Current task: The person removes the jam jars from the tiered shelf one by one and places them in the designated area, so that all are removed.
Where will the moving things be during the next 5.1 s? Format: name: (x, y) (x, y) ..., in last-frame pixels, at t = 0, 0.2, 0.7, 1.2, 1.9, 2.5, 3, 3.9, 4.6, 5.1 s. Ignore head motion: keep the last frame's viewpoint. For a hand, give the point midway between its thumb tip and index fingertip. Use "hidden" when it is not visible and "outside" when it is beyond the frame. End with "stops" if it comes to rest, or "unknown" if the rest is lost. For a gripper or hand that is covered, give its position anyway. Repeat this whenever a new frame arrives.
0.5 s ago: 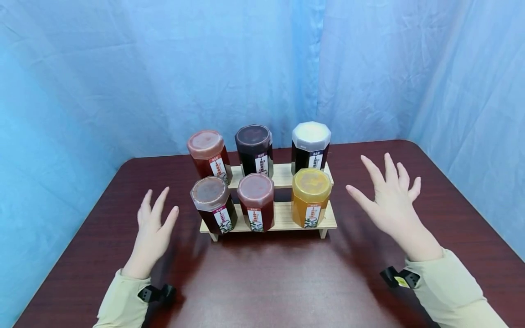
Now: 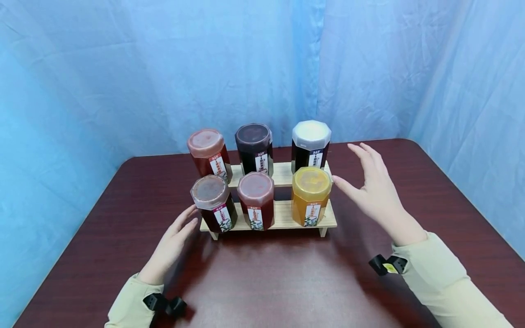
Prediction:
dark jam jar with white lid: (310, 148) (310, 148) (310, 148) (310, 148) (310, 148) (311, 148) (318, 146) (361, 156) (380, 175) (397, 178)
left hand: (203, 211) (208, 218) (211, 223) stops
right hand: (344, 161) (335, 157) (321, 148) (316, 145) (316, 145) (315, 144) (327, 143) (371, 150) (386, 168) (401, 173)

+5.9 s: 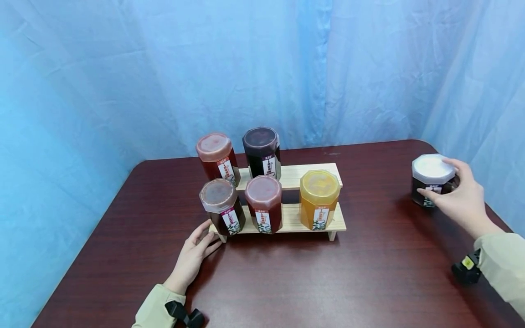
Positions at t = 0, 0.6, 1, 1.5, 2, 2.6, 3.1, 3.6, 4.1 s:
dark jam jar with white lid: (432, 180) (440, 181) (444, 182) stops
right hand: (434, 174) (443, 173) (452, 173) (453, 172) (453, 171) (459, 169) (453, 156) (406, 149) (353, 141)

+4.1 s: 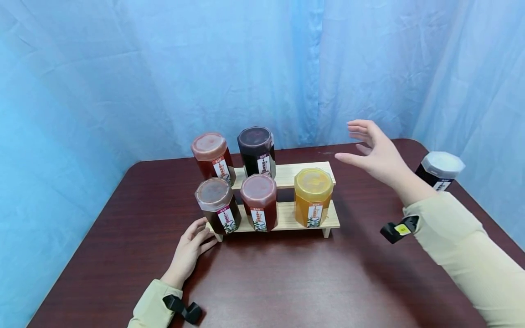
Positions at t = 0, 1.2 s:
right hand: (345, 140) (271, 144)

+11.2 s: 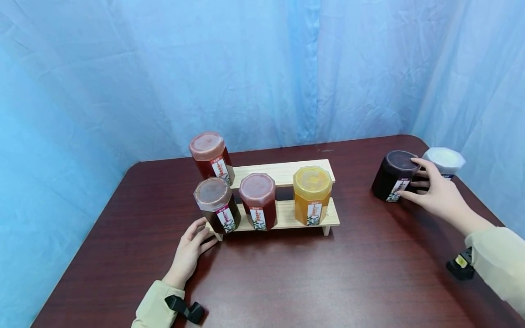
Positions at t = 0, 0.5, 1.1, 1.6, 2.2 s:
right hand: (407, 176) (411, 183) (386, 183) (362, 166) (330, 150)

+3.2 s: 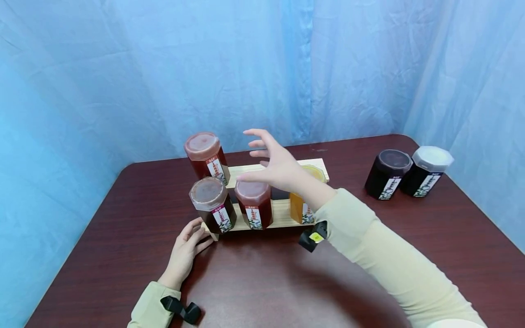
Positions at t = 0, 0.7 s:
right hand: (245, 153) (214, 148)

